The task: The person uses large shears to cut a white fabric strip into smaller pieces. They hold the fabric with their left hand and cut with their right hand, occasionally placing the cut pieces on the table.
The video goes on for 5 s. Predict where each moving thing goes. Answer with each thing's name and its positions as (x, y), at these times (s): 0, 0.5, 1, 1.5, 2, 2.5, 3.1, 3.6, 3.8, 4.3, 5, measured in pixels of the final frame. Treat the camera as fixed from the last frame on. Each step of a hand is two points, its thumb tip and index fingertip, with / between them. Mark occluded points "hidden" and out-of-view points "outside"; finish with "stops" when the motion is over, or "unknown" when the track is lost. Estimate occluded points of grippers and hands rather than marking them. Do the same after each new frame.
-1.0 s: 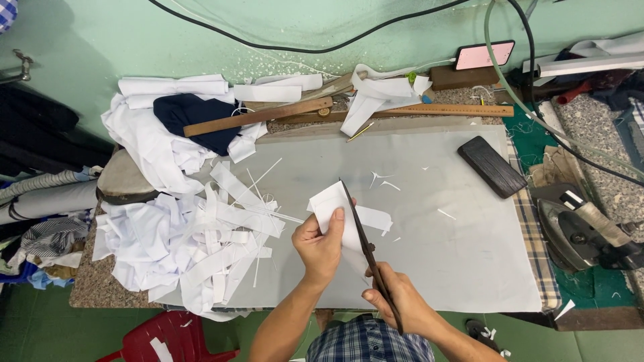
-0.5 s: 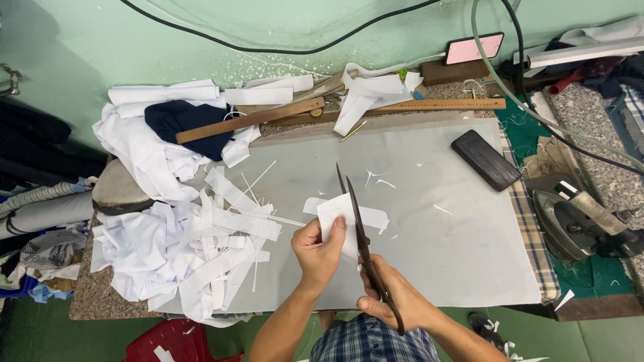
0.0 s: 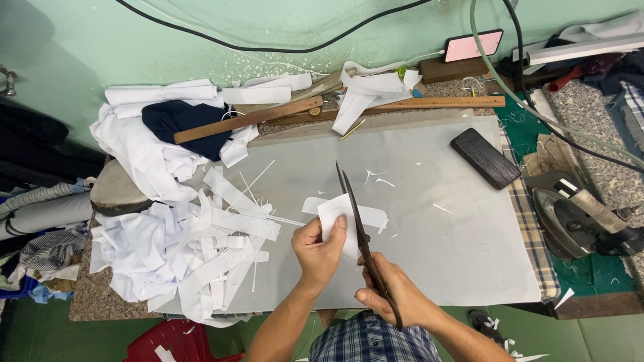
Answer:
large dark tailor's shears: (365, 246) (366, 244) (367, 244) (369, 245) (371, 245) (370, 246) (369, 248) (368, 250) (367, 249) (367, 245) (428, 213)
white fabric strip: (339, 219) (339, 219) (338, 222) (338, 223) (336, 222) (331, 221) (322, 222) (317, 223) (316, 223) (317, 216) (345, 212)
left hand: (341, 219)/(326, 248) (340, 218)/(323, 245) (341, 217)/(318, 243) (341, 217)/(312, 239) (341, 216)/(309, 231) (339, 216)/(315, 229) (336, 216)/(303, 221) (332, 217)/(304, 223) (331, 217)/(302, 220) (331, 210)/(305, 213) (308, 209)/(315, 210)
right hand: (356, 293)/(355, 269) (359, 292)/(360, 268) (362, 290)/(364, 269) (365, 289)/(368, 269) (366, 288)/(371, 270) (366, 289)/(371, 273) (366, 288)/(371, 274) (366, 290)/(371, 276) (366, 289)/(371, 275) (365, 282)/(371, 270) (420, 241)/(438, 225)

